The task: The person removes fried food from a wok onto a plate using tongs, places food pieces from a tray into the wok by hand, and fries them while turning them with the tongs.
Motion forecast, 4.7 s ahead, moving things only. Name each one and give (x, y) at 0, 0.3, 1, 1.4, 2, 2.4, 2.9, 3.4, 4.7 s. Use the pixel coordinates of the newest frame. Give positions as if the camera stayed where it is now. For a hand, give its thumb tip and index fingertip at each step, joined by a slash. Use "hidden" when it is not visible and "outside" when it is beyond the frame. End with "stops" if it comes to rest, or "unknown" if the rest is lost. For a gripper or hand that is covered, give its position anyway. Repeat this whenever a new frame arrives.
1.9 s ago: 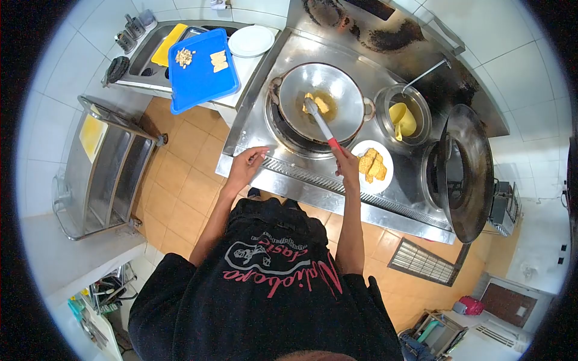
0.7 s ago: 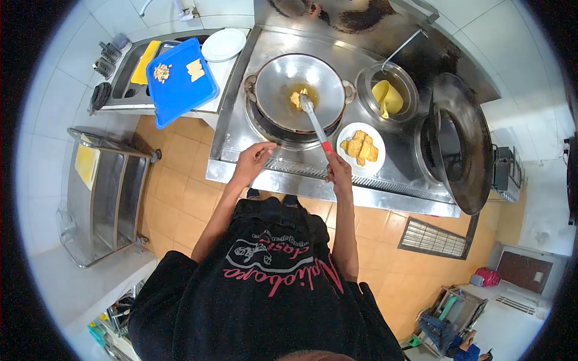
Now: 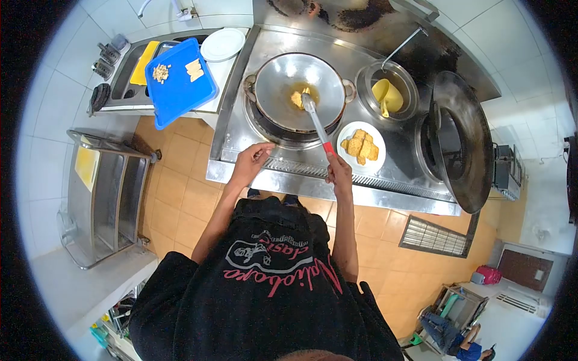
metal tongs with red handles: (319, 127) (317, 129) (325, 128) (372, 164) (376, 172) (331, 129) (311, 119) stops
golden fried slice: (306, 92) (303, 94) (316, 93) (373, 128) (377, 153) hidden hidden hidden hidden
left hand: (270, 150)/(272, 143) (269, 149)/(272, 143) (272, 152)/(275, 146) (283, 152)/(286, 146) (279, 154)/(283, 148) (274, 149)/(277, 142) (260, 148)/(263, 140) stops
right hand: (330, 152)/(326, 153) (328, 152)/(324, 155) (335, 158)/(331, 157) (371, 186)/(370, 186) (372, 193)/(377, 194) (335, 149)/(346, 139) (318, 136)/(327, 126) (324, 130)/(328, 125) (324, 140)/(329, 132)

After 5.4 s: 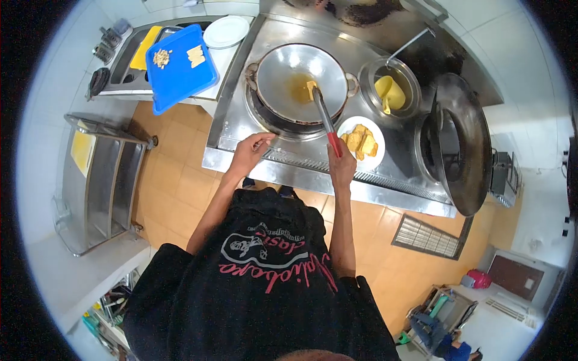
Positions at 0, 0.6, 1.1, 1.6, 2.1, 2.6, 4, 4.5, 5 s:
metal tongs with red handles: (326, 120) (347, 134) (366, 169) (373, 147) (285, 94) (201, 75) (197, 67) stops
golden fried slice: (312, 89) (336, 99) (363, 140) hidden hidden hidden hidden hidden hidden
left hand: (270, 140)/(273, 134) (282, 144)/(285, 139) (293, 147)/(295, 141) (289, 147)/(291, 141) (221, 123)/(222, 118) (171, 85)/(174, 82) (203, 67)/(199, 62) (200, 61)/(198, 56) (202, 65)/(197, 59)
right hand: (330, 142)/(338, 137) (348, 160)/(354, 156) (366, 188)/(369, 187) (375, 171)/(378, 169) (300, 119)/(302, 113) (208, 88)/(217, 84) (197, 79)/(207, 76) stops

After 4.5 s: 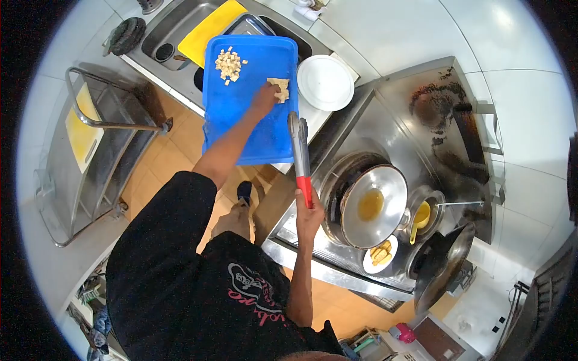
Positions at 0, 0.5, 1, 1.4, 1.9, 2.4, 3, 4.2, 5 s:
metal tongs with red handles: (301, 158) (299, 158) (314, 162) (368, 211) (382, 259) (379, 264) (365, 238) (318, 167) (382, 241)
pale tempeh slice: (281, 95) (280, 100) (277, 106) (329, 166) (357, 220) (372, 202) stops
pale tempeh slice: (279, 96) (279, 96) (279, 96) (279, 96) (279, 96) (279, 96) (279, 96) (281, 98) (342, 190)
left hand: (279, 99)/(278, 90) (278, 105)/(275, 92) (278, 106)/(274, 97) (334, 175)/(334, 163) (362, 233)/(366, 230) (366, 227)/(371, 225) (300, 173)/(303, 168) (275, 98)/(274, 89) (342, 199)/(348, 191)
right hand: (298, 189)/(306, 181) (298, 189)/(305, 181) (311, 197)/(317, 190) (357, 242)/(361, 235) (369, 279)/(370, 274) (371, 283)/(372, 277) (361, 262)/(364, 254) (318, 200)/(325, 192) (370, 266)/(374, 259)

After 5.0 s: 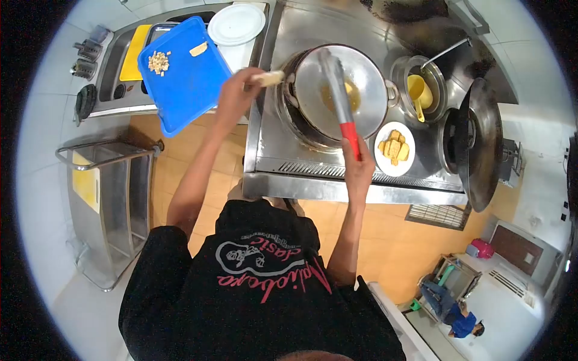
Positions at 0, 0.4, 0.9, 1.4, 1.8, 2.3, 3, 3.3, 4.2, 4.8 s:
metal tongs with red handles: (341, 103) (378, 138) (377, 143) (341, 124) (246, 96) (208, 86) (215, 76) (222, 78) (371, 148) (380, 154)
pale tempeh slice: (267, 79) (335, 116) (339, 100) stops
pale tempeh slice: (199, 49) (199, 49) (199, 49) (199, 49) (199, 49) (199, 49) (202, 50) (189, 52) (333, 122) (357, 129)
left hand: (262, 81)/(261, 70) (333, 118)/(337, 114) (330, 110)/(338, 103) (249, 96)/(250, 90) (184, 88)/(184, 85) (187, 68)/(186, 65) (197, 55)/(196, 48) (188, 54)/(186, 52) (325, 121)/(327, 117) (343, 124)/(346, 117)
right hand: (344, 138)/(352, 131) (378, 171)/(380, 166) (380, 172)/(382, 165) (352, 156)/(356, 149) (265, 123)/(275, 115) (217, 104)/(228, 97) (221, 96)/(233, 91) (229, 103)/(242, 95) (373, 179)/(375, 174) (384, 182)/(385, 176)

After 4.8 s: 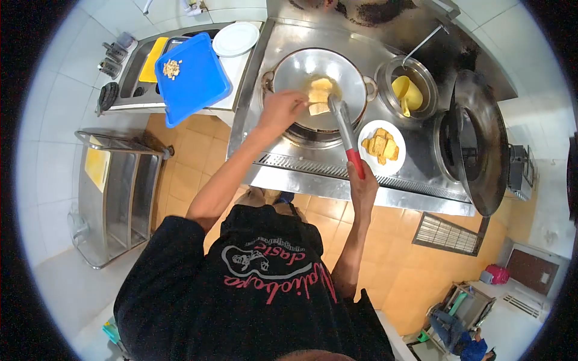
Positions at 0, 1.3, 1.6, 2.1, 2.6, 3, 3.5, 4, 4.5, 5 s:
metal tongs with red handles: (347, 134) (324, 121) (324, 110) (333, 99) (331, 98) (334, 106) (341, 121) (332, 117) (340, 116) (333, 118)
left hand: (304, 104)/(307, 98) (245, 130)/(247, 124) (262, 142)/(263, 137) (277, 157)/(277, 150) (281, 161)/(282, 153) (273, 159)/(274, 151) (274, 155)/(275, 148) (281, 156)/(282, 148) stops
right hand: (352, 161)/(357, 158) (324, 136)/(334, 137) (326, 125)/(337, 125) (336, 113)/(346, 113) (334, 113)/(346, 111) (339, 121)/(348, 119) (343, 140)/(353, 136) (335, 136)/(345, 131) (342, 133)/(352, 130) (338, 135)/(347, 133)

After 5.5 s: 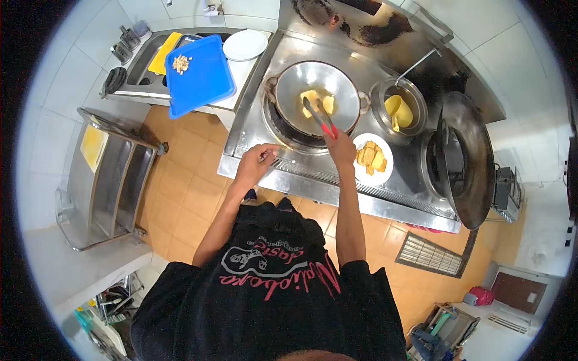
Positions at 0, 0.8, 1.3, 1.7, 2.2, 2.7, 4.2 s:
metal tongs with red handles: (322, 118) (334, 118) (325, 121) (331, 124) (328, 126) (335, 123) (329, 126)
right hand: (326, 131)/(335, 132) (335, 132)/(345, 133) (329, 137)/(338, 135) (332, 139)/(341, 138) (332, 143)/(341, 139) (336, 139)/(346, 136) (330, 144)/(342, 141)

